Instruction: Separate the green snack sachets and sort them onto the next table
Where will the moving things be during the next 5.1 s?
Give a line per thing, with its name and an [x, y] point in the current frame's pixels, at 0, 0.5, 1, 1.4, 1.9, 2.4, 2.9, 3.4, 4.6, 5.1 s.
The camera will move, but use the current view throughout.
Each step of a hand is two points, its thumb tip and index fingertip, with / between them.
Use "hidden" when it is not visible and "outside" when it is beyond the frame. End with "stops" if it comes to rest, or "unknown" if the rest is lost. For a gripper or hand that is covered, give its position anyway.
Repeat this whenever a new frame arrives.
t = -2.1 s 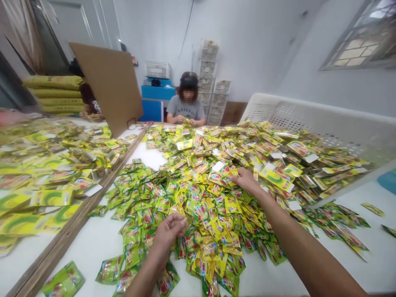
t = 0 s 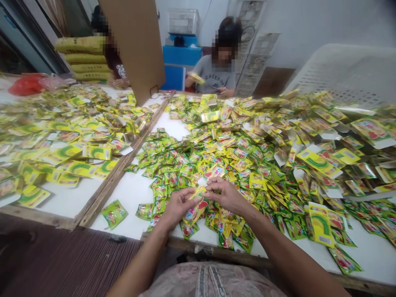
yellow snack box with white flap: [196, 206] [195, 197] [212, 178] [181, 177] [181, 192] [181, 210] [180, 220] [177, 213] [175, 204] [175, 212]
green snack sachet: hidden hidden hidden hidden [225, 166] [202, 193] [195, 201] [193, 198] hidden hidden
yellow snack sachet: hidden hidden hidden hidden hidden hidden hidden hidden [204, 180] [193, 193]
left hand: [200, 200]/[201, 192] [200, 202]/[200, 193] [173, 172]/[171, 171] [185, 178]/[184, 177] [184, 191]/[183, 187] [185, 204]/[185, 196] [186, 213]/[186, 205] [181, 208]/[182, 200] [177, 196]/[175, 192] [179, 203]/[182, 196]
right hand: [204, 193]/[204, 195] [195, 197]/[195, 197] [214, 177]/[220, 165] [207, 178]/[203, 181] [222, 161]/[224, 164] [198, 187]/[197, 191] [193, 198]/[195, 191] [192, 193]/[195, 184] [202, 182]/[206, 184] [192, 191]/[200, 193]

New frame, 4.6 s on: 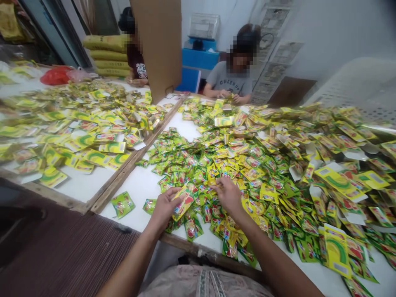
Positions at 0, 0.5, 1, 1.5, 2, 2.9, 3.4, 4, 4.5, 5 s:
yellow snack box with white flap: [183, 202] [183, 210] [190, 208] [192, 209] [195, 210] hidden hidden hidden hidden hidden
yellow snack sachet: [213, 182] [202, 194] [206, 194] [206, 196] hidden hidden hidden hidden hidden hidden
green snack sachet: hidden hidden hidden hidden hidden [232, 189] [267, 192] [273, 208] [240, 196] [230, 193]
yellow snack sachet: hidden hidden hidden hidden hidden hidden [218, 180] [239, 193] [222, 191] hidden
left hand: [187, 194]/[184, 190] [188, 202]/[191, 196] [194, 203]/[193, 195] [196, 202]/[195, 194] [199, 201]/[199, 195] unknown
right hand: [211, 184]/[216, 187] [202, 192]/[209, 195] [202, 194]/[212, 196] [205, 197]/[209, 199] [201, 201]/[200, 204] [228, 188]/[234, 180] [262, 190]/[264, 189] [268, 207]/[271, 205] [236, 196]/[236, 196] [227, 195]/[230, 196]

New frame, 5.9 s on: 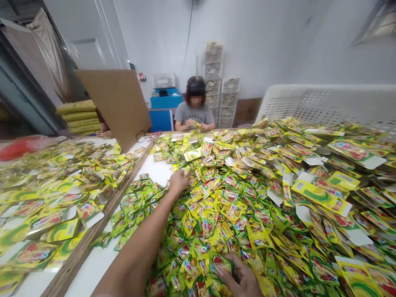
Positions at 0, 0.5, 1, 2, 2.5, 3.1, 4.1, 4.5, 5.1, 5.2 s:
yellow snack box with white flap: [187, 169] [167, 261] [175, 293] outside outside outside hidden hidden hidden hidden
green snack sachet: [221, 265] [211, 261] [207, 265] [201, 283] hidden hidden hidden hidden hidden hidden
yellow snack sachet: hidden hidden hidden hidden hidden hidden outside [222, 282] [205, 292] [210, 287]
left hand: [190, 179]/[188, 177] [168, 263]/[157, 235] [172, 296]/[171, 273] outside/[183, 291] outside/[189, 294] outside/[182, 285] [106, 240]/[71, 230] [208, 292]/[199, 283] [195, 293]/outside [198, 293]/outside
right hand: [221, 261]/[220, 261] [207, 264]/[212, 256] [209, 268]/[214, 257] [192, 278]/[209, 271] [191, 293]/[206, 295] [195, 291]/[198, 286] outside/[225, 283] [225, 288]/[224, 271] [204, 292]/[209, 267] [205, 291]/[211, 266]

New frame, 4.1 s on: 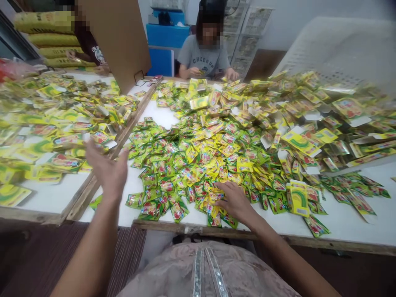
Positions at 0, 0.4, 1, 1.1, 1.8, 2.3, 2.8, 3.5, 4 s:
yellow snack box with white flap: hidden hidden hidden hidden [271, 143] [241, 146] [191, 176] [194, 193] [192, 199]
yellow snack sachet: [216, 196] [213, 186] [204, 183] [208, 181] hidden hidden [222, 167] [209, 173] [205, 179]
left hand: [131, 148]/[100, 137] [203, 190]/[197, 187] [199, 181]/[197, 188] [201, 181]/[194, 190] [203, 174]/[198, 175] [206, 170]/[204, 168] [198, 186]/[195, 178] [196, 191]/[196, 184] [196, 191]/[199, 183]
right hand: [216, 200]/[215, 186] [214, 189]/[215, 182] [204, 183]/[208, 174] [204, 183]/[209, 173] [260, 141]/[265, 141] [244, 160]/[243, 150] [212, 167]/[212, 161] [202, 177]/[206, 174] [204, 182]/[210, 185]

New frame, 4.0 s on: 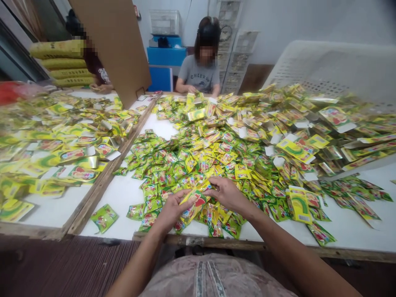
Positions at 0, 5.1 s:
left hand: [196, 199]/[198, 192] [210, 197]/[208, 205]
right hand: [203, 189]/[209, 192] [214, 210]/[210, 201]

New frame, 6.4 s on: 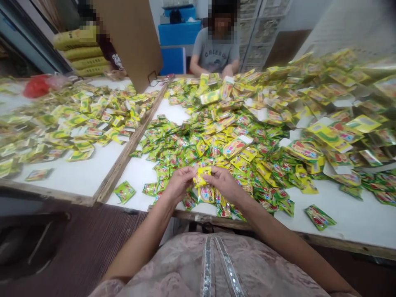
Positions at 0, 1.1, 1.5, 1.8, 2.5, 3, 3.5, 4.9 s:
yellow snack box with white flap: [205, 193] [205, 193] [205, 193] [205, 193] [200, 184] [201, 194] [200, 193] [198, 180]
yellow and green snack sachets: [203, 175] [204, 176] [204, 172] [205, 169] [218, 170] [212, 176] [210, 174] hidden
left hand: [200, 168]/[196, 176] [197, 172]/[196, 173] [195, 169]/[195, 175] [202, 173]/[192, 170] [207, 183]/[199, 182] [205, 183]/[202, 179] [203, 182]/[204, 177] [202, 180]/[203, 176]
right hand: [201, 175]/[199, 177] [205, 177]/[205, 178] [207, 169]/[207, 171] [203, 172]/[206, 169] [220, 168]/[222, 169] [209, 178]/[210, 174] [211, 175]/[212, 171] [200, 176]/[197, 163]

